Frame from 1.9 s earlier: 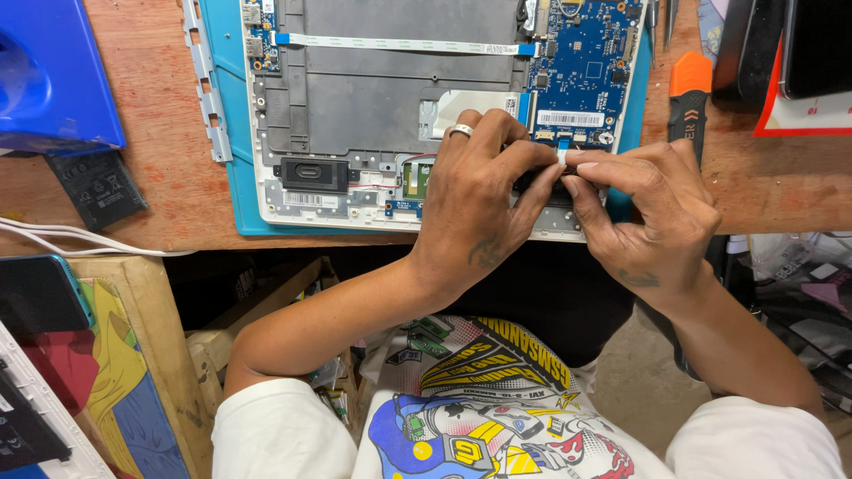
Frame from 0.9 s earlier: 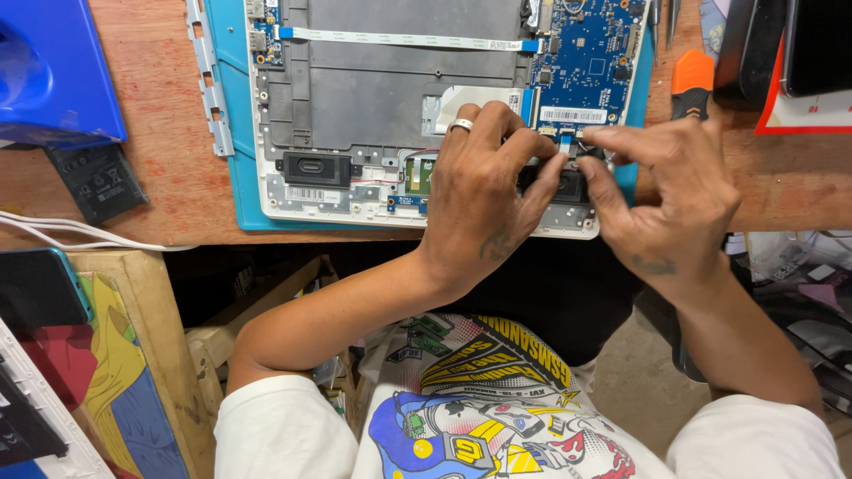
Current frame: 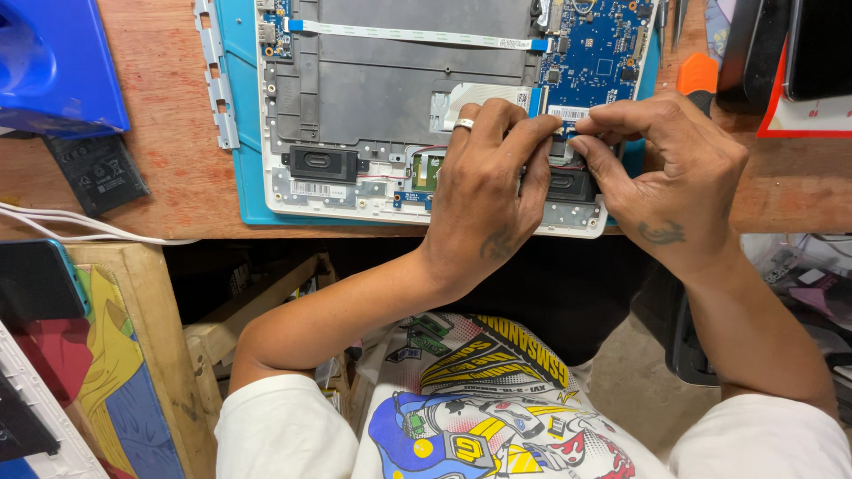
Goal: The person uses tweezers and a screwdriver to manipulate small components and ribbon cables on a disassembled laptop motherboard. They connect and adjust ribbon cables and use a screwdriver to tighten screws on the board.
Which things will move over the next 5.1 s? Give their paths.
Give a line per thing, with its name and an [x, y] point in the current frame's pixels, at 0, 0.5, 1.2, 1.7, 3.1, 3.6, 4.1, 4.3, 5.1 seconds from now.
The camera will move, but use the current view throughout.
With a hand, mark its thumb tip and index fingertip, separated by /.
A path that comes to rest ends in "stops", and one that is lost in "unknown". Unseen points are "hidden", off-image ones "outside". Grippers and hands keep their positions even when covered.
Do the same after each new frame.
short white ribbon cable with blue ends: [560, 144] [561, 141] [548, 164] stops
left hand: [545, 148]/[553, 122] [545, 151]/[552, 125] [516, 137]/[535, 111] [505, 150]/[552, 107] unknown
right hand: [577, 136]/[597, 121] [574, 141]/[593, 120] [612, 143]/[603, 127] [726, 89]/[725, 68] outside outside outside outside outside

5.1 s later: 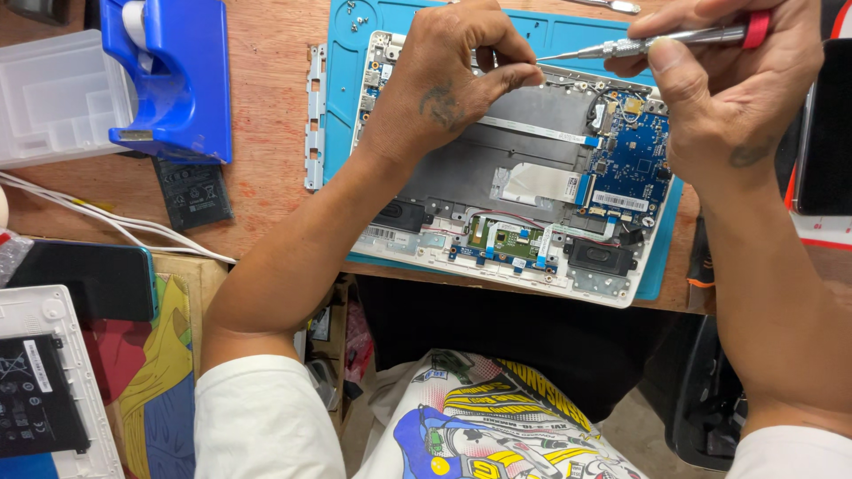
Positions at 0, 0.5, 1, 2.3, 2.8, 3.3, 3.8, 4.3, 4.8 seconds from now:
silver precision screwdriver with red cap: [662, 44] [651, 51] [647, 64] [684, 54] [678, 49] [663, 54] [679, 50] [673, 52] [622, 32]
left hand: [545, 77]/[530, 69] [541, 75]/[517, 76] [538, 81]/[513, 78] [506, 40]/[507, 21] [502, 36]/[511, 21] [506, 31]/[511, 19] [499, 31]/[503, 22] [480, 14]/[471, 18] [473, 16]/[467, 7]
right hand: [680, 44]/[700, 19] [678, 47]/[696, 29] [666, 59]/[685, 48] [679, 61]/[702, 63] [669, 59]/[699, 65] [655, 58]/[690, 70] [653, 57]/[694, 59] [663, 58]/[684, 53] [605, 34]/[635, 27]

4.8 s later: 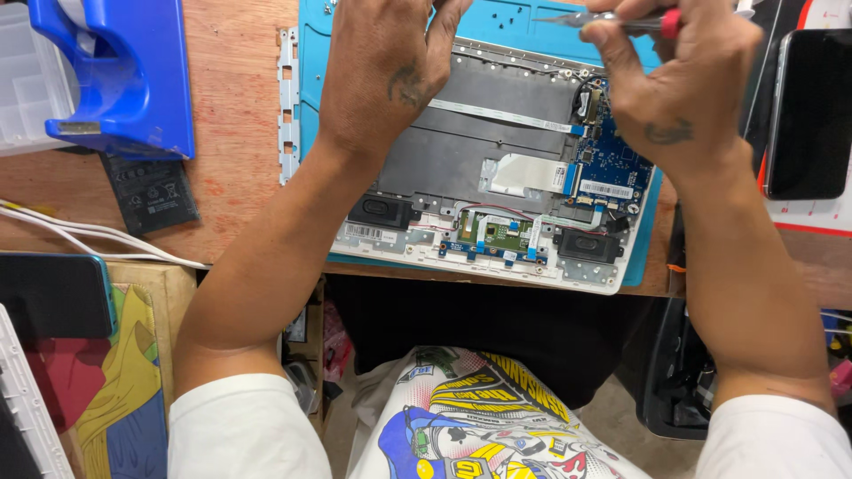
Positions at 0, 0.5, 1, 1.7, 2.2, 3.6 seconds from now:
silver precision screwdriver with red cap: [612, 21] [605, 16] [626, 35] [644, 49] [665, 164] [649, 202]
left hand: outside [473, 25]/[465, 4] [518, 43]/[506, 40] [529, 82]/[536, 48] [485, 39]/outside unknown
right hand: [595, 23]/[627, 16] [598, 31]/[621, 20] [615, 58]/[656, 32] [627, 92]/[670, 62] [627, 166]/[659, 139] [593, 207]/[606, 176]

